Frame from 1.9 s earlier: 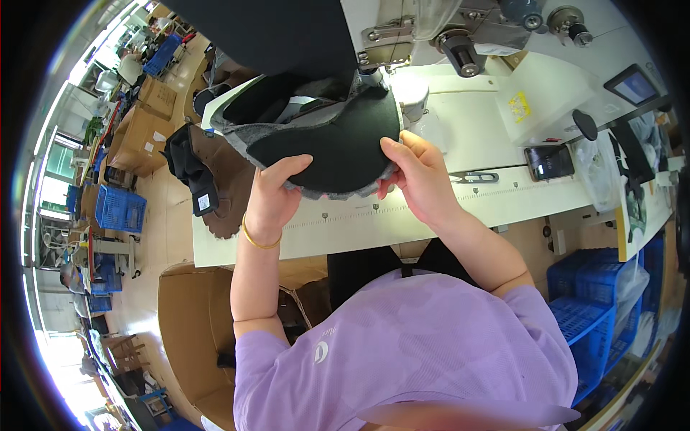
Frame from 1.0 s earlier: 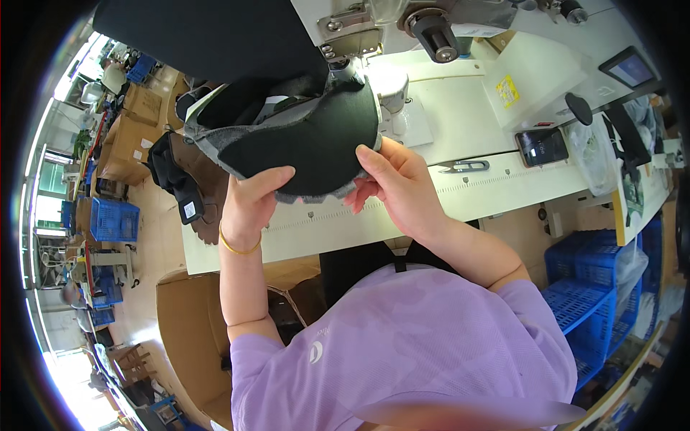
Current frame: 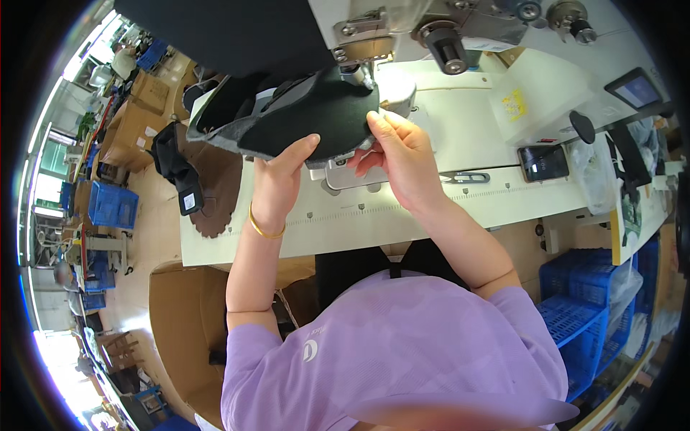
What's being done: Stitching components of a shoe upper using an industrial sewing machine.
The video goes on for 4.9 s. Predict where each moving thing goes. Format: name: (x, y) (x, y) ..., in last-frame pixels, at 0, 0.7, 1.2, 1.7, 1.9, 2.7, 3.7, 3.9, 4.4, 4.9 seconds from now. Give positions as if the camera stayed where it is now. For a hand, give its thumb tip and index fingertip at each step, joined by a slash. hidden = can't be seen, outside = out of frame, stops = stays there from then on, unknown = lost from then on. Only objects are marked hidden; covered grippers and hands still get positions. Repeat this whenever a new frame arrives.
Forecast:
brown shoe upper with black and grey lining: (289, 116) (282, 125) (282, 142) (294, 145) (295, 150) (294, 150) (294, 133) (295, 131) (320, 115) (213, 37)
left hand: (312, 141)/(310, 114) (338, 122)/(334, 113) (360, 115)/(359, 109) (194, 195)/(181, 161) (216, 110)/(226, 96) (213, 114)/(222, 100) (206, 109)/(209, 95) (207, 109)/(208, 96) (237, 106)/(242, 97) (145, 10)/(127, 25)
right hand: (374, 115)/(357, 132) (375, 112)/(361, 131) (376, 112)/(362, 123) (345, 145)/(337, 148) (353, 148)/(340, 149) (363, 132)/(358, 147) (381, 117)/(380, 138) (378, 125)/(382, 146) (388, 128)/(376, 127) (355, 185)/(340, 183)

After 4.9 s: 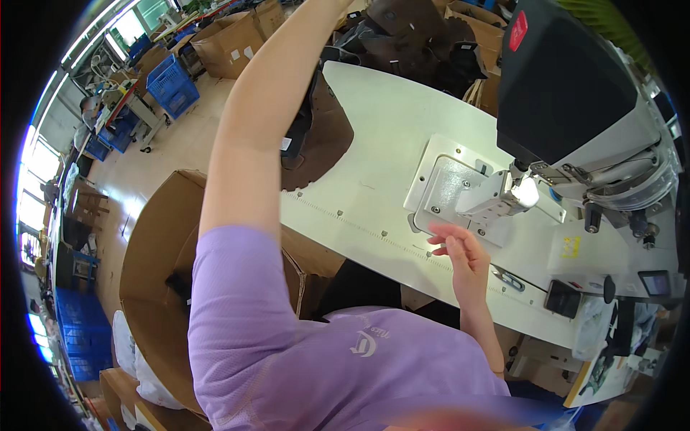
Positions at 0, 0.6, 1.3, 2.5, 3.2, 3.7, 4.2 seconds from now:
brown shoe upper with black and grey lining: (315, 131) (306, 141) (405, 191) (460, 186) (483, 189) (490, 195) (484, 185)
left hand: outside (302, 82)/(287, 70) (329, 151)/(346, 152) (403, 190)/(414, 166) (424, 183)/(431, 166) (415, 170)/(423, 155) (436, 188)/(447, 180)
right hand: (451, 239)/(440, 229) (404, 245)/(396, 237) (455, 193)/(451, 187) (479, 237)/(467, 241) (484, 229)/(472, 232) (485, 227)/(472, 232) (495, 214)/(481, 218)

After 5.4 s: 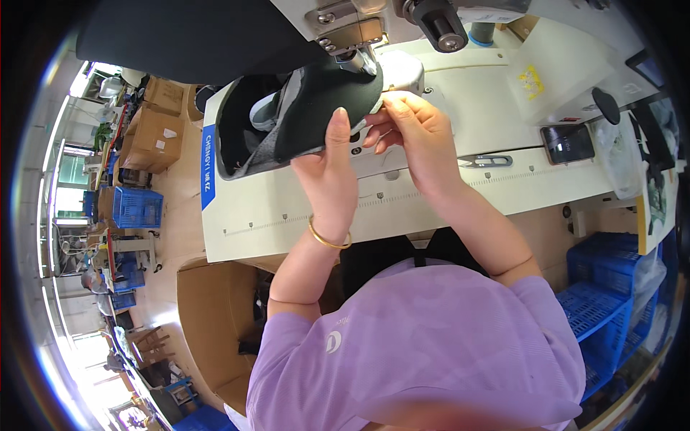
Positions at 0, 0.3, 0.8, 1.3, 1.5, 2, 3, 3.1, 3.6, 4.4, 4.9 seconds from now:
brown shoe upper with black and grey lining: (296, 116) (301, 129) (289, 124) (294, 136) (293, 141) (296, 144) (300, 139) (300, 138) (305, 130) (226, 40) (203, 44)
left hand: (341, 114)/(341, 104) (377, 142)/(377, 123) (232, 79)/(251, 75) (227, 85)/(235, 83) (224, 88)/(234, 84) (217, 101)/(230, 91) (206, 124)/(217, 114) (205, 125)/(215, 113) (210, 118)/(221, 106) (178, 78)/(169, 74) (91, 101)/(93, 98)
right hand: (391, 97)/(372, 111) (391, 99)/(375, 110) (339, 140)/(341, 157) (352, 135)/(349, 146) (358, 126)/(347, 135) (365, 136)/(348, 138) (384, 107)/(369, 124) (385, 106)/(387, 133) (384, 113)/(375, 128) (394, 178)/(384, 176) (384, 188)/(375, 182)

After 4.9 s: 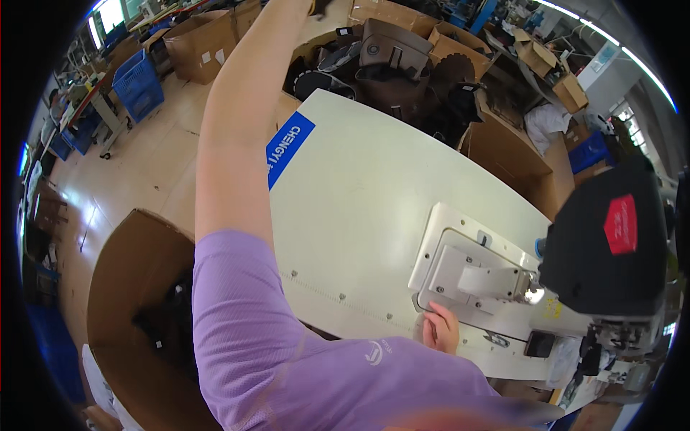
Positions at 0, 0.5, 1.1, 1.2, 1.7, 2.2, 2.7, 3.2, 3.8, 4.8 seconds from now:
brown shoe upper with black and grey lining: (395, 50) (395, 50) (396, 59) (397, 59) (406, 75) (403, 35) hidden hidden hidden hidden
large open cardboard box: (151, 318) (151, 318) (151, 318) (151, 318) (151, 318) (151, 318) (151, 318) (151, 318) (212, 362) (126, 270)
left hand: outside (333, 51)/(313, 41) (403, 76)/(395, 38) (404, 71)/(397, 33) (404, 87)/(403, 68) (414, 85)/(413, 76) (212, 141)/(206, 127) (238, 364)/(228, 362) (294, 421)/(282, 407) (120, 279)/(118, 273)
right hand: (429, 321)/(429, 315) (426, 329)/(428, 318) (425, 328)/(427, 318) (424, 330)/(426, 320) (420, 333)/(426, 320) (422, 329)/(425, 319) (425, 323)/(427, 313) (328, 321)/(317, 315) (287, 328)/(286, 301) (299, 363)/(293, 359)

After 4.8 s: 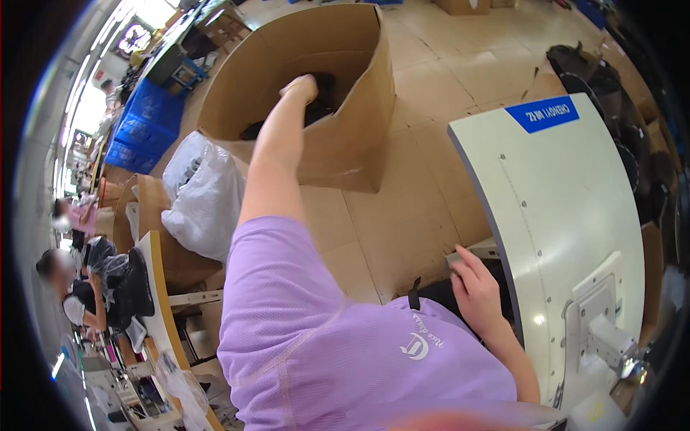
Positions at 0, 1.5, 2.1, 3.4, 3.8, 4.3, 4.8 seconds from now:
large open cardboard box: (302, 97) (301, 71) (281, 98) (321, 254) (566, 377) stops
brown shoe upper with black and grey lining: hidden hidden hidden (399, 245) (361, 223) (575, 261) (600, 302)
left hand: (308, 90)/(307, 85) (259, 109)/(256, 96) (330, 137)/(329, 136) (390, 264)/(379, 269) (320, 226)/(322, 223) (520, 105)/(529, 173) (552, 318)/(566, 314)
right hand: (456, 275)/(456, 268) (452, 183)/(454, 151) (454, 175)/(453, 150) (417, 306)/(418, 279) (438, 282)/(439, 252) (575, 326)/(587, 313) (599, 356)/(594, 346)

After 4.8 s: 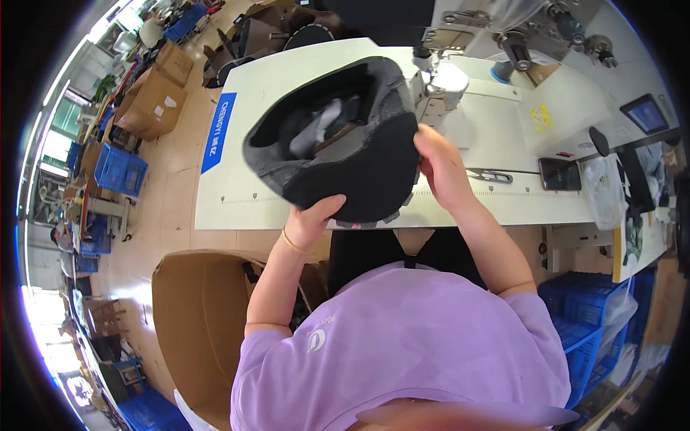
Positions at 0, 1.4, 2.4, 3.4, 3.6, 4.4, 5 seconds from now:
brown shoe upper with black and grey lining: (336, 140) (362, 108) (362, 89) (356, 98) (354, 104) (354, 110) (351, 121)
left hand: (339, 202)/(344, 182) (344, 146)/(357, 123) (366, 114)/(379, 102) (403, 106)/(401, 97) (416, 111)/(414, 104) (314, 62)/(311, 54) (286, 81)/(279, 71)
right hand: (411, 136)/(400, 143) (425, 138)/(415, 152) (433, 106)/(419, 119) (436, 99)/(422, 112) (435, 99)/(423, 114) (415, 114)/(393, 117) (429, 124)/(412, 121)

